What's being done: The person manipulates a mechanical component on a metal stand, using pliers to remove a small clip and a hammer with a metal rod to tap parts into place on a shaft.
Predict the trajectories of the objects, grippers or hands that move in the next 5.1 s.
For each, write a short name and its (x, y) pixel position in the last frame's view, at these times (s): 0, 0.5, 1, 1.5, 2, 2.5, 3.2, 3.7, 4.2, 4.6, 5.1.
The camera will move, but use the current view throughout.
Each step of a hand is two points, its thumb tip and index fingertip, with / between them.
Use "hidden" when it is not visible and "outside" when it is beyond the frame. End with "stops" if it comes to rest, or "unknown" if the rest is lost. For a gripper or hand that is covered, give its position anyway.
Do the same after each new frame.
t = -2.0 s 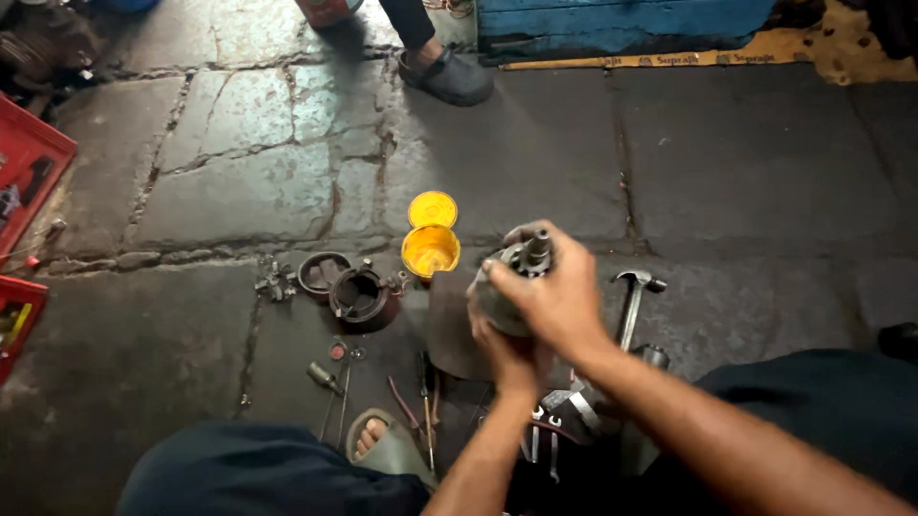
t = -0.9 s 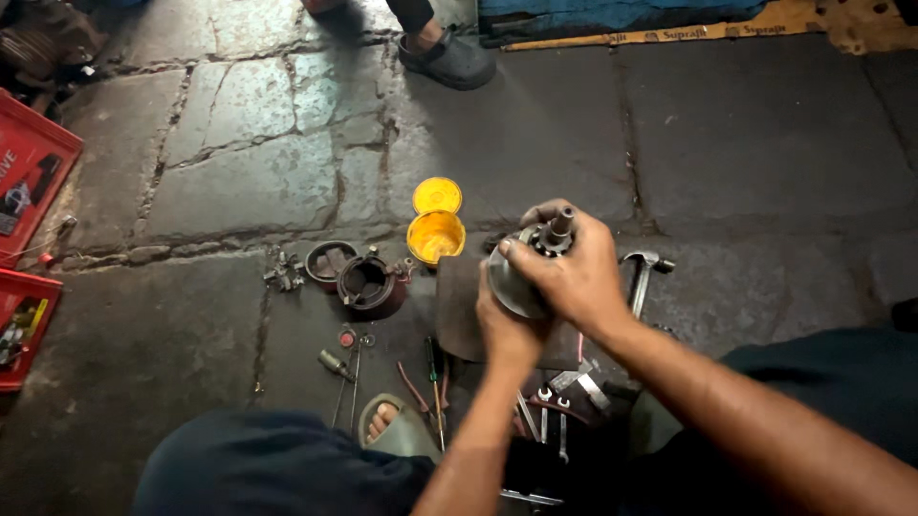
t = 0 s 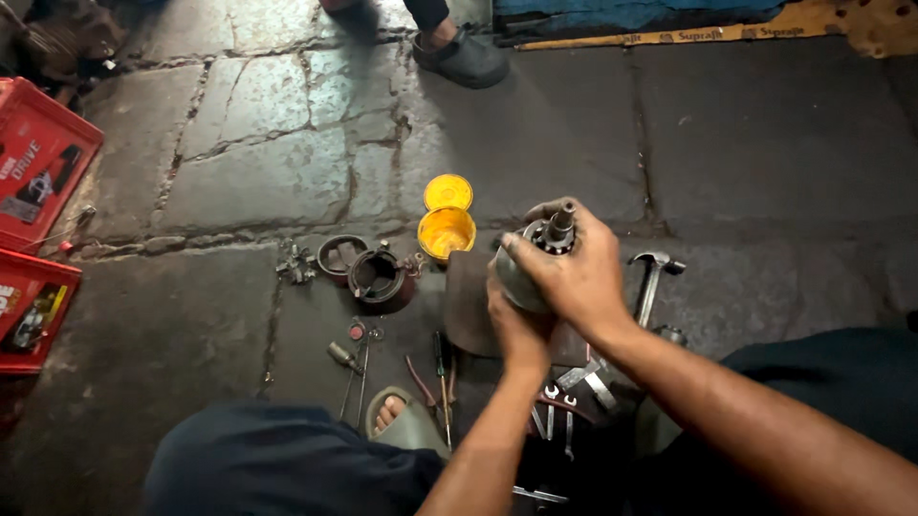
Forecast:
starter motor armature with pinion gear and round plate: (538, 258) (538, 256) (543, 261) (540, 274) (530, 260) (548, 256) (535, 267) (541, 263) (525, 267) (529, 267) (509, 277)
left hand: (565, 281)/(519, 253) (572, 285)/(517, 251) (578, 302)/(526, 243) (561, 324)/(539, 253) (578, 293)/(502, 262) (561, 320)/(549, 244) (579, 286)/(530, 253) (555, 332)/(539, 234) (561, 291)/(510, 264) (565, 298)/(503, 254) (557, 294)/(505, 257)
right hand: (511, 240)/(529, 224) (510, 237)/(528, 223) (520, 252)/(524, 233) (519, 272)/(518, 252) (508, 262)/(510, 242) (526, 249)/(532, 233) (513, 258)/(521, 237) (519, 254)/(524, 235) (500, 253)/(512, 231) (505, 248)/(516, 228) (489, 265)/(498, 242)

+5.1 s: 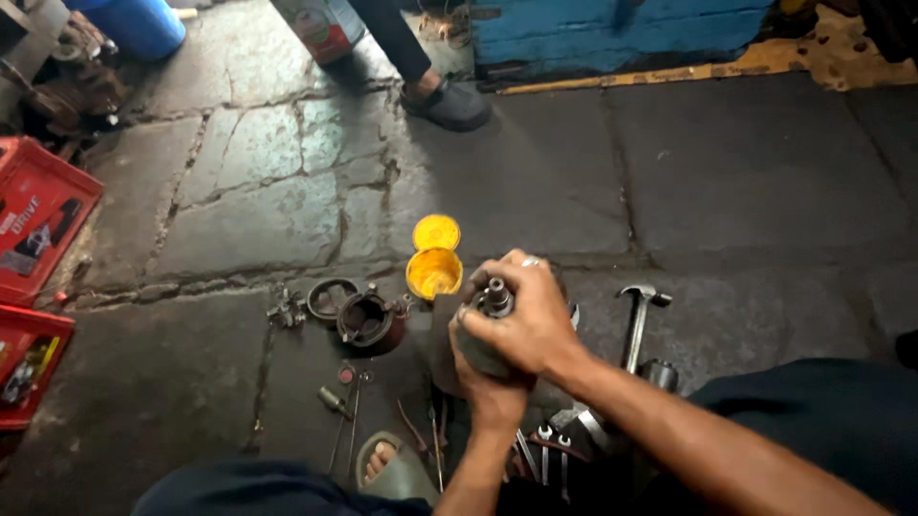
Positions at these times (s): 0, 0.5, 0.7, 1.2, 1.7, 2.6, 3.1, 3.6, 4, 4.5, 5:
starter motor armature with pinion gear and round plate: (491, 322) (494, 323) (496, 325) (500, 320) (487, 315) (508, 311) (504, 321) (508, 303) (499, 298) (514, 309) (509, 310)
left hand: (540, 337)/(489, 300) (545, 341)/(486, 305) (544, 349)/(479, 307) (551, 354)/(482, 312) (538, 348)/(492, 311) (544, 355)/(476, 311) (549, 360)/(482, 312) (550, 350)/(509, 298) (543, 345)/(506, 298) (558, 356)/(521, 286) (553, 347)/(512, 288)
right hand: (468, 313)/(477, 290) (469, 318)/(477, 294) (472, 317)/(479, 294) (476, 312)/(481, 288) (465, 311)/(469, 286) (486, 294)/(491, 277) (485, 309)/(487, 289) (488, 290)/(493, 276) (476, 287)/(486, 269) (497, 290)/(496, 279) (492, 292)/(492, 282)

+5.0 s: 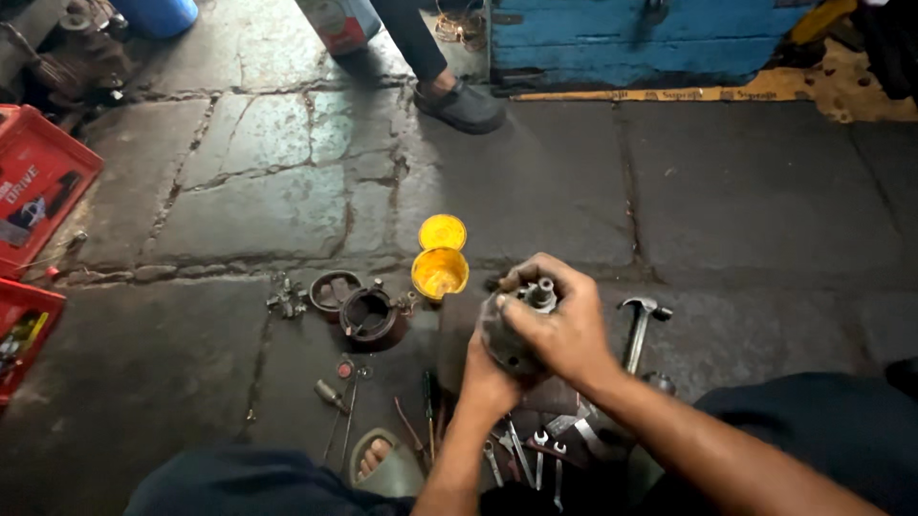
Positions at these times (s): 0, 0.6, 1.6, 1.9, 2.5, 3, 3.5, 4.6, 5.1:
starter motor armature with pinion gear and round plate: (522, 321) (522, 329) (531, 315) (529, 326) (526, 306) (523, 327) (527, 323) (524, 302) (522, 308)
left hand: (563, 360)/(522, 299) (555, 363)/(534, 305) (562, 357)/(528, 295) (553, 377)/(540, 302) (558, 341)/(522, 298) (549, 365)/(530, 307) (545, 380)/(536, 311) (561, 350)/(525, 298) (566, 351)/(521, 298)
right hand: (509, 302)/(509, 292) (514, 304)/(514, 295) (517, 295)/(516, 288) (520, 304)/(516, 296) (515, 289)/(516, 284) (508, 297)/(510, 292) (514, 296)/(515, 292) (508, 287)/(515, 272) (510, 321)/(505, 276)

